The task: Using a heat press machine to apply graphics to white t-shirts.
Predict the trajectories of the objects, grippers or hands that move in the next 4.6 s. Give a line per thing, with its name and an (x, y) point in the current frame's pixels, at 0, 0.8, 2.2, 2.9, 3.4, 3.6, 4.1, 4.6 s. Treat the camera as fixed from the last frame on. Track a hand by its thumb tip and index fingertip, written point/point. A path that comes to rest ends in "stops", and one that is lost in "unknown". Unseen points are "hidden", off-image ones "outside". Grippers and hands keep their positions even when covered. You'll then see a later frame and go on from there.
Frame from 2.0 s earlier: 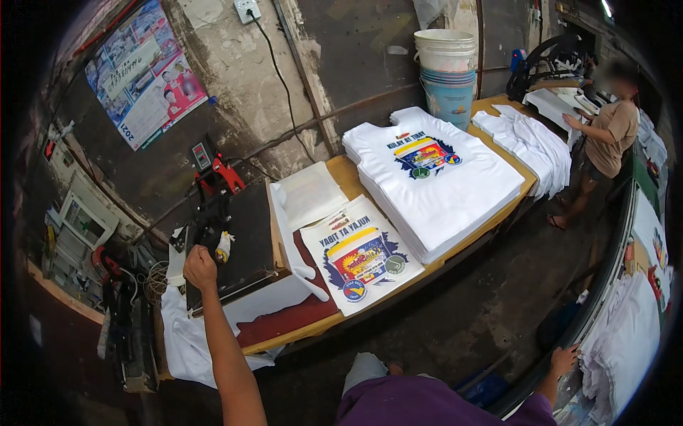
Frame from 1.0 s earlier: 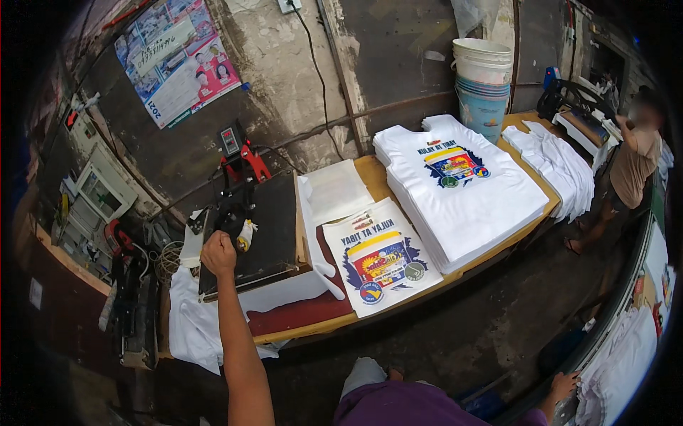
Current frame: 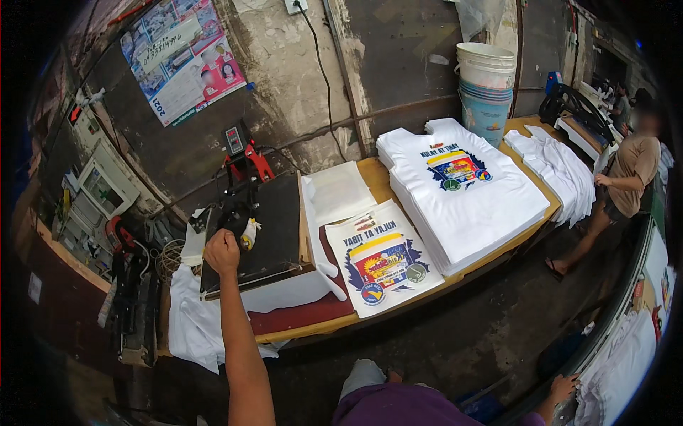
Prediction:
black heat press upper platen with lever handle: (253, 231) (253, 231) (256, 231) (260, 234) (266, 235) (268, 239) (255, 228) (265, 212)
left hand: (226, 234)/(228, 237) (227, 234)/(228, 237) (232, 229)/(232, 235) (238, 231)/(245, 228) (247, 259)/(246, 232) (252, 263)/(254, 247) (143, 166)/(139, 146) (232, 295)/(226, 278)
right hand: (563, 379)/(581, 374) (563, 379)/(580, 374) (504, 365)/(511, 348) (258, 274)/(244, 254) (247, 264)/(246, 254) (244, 272)/(241, 255) (183, 147)/(185, 142) (163, 109)/(151, 90)

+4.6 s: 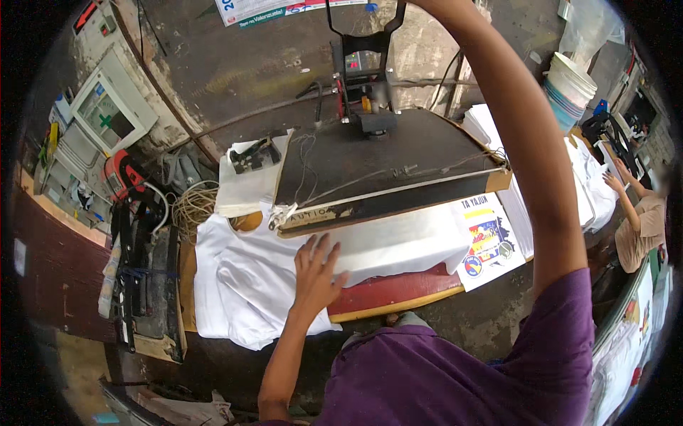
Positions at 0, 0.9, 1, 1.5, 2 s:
black heat press upper platen with lever handle: (384, 165) (368, 161) stops
white transfer paper sheet: (400, 236) (505, 223) (558, 218) (483, 103) (444, 158)
left hand: (338, 273)/(334, 250) (427, 325)/(430, 316) (435, 316)/(438, 309) (467, 320)/(468, 313) (447, 345)/(444, 340)
right hand: outside (567, 209)/(562, 204) (603, 198)/(595, 188) (495, 110)/(496, 110) (439, 188)/(439, 187)

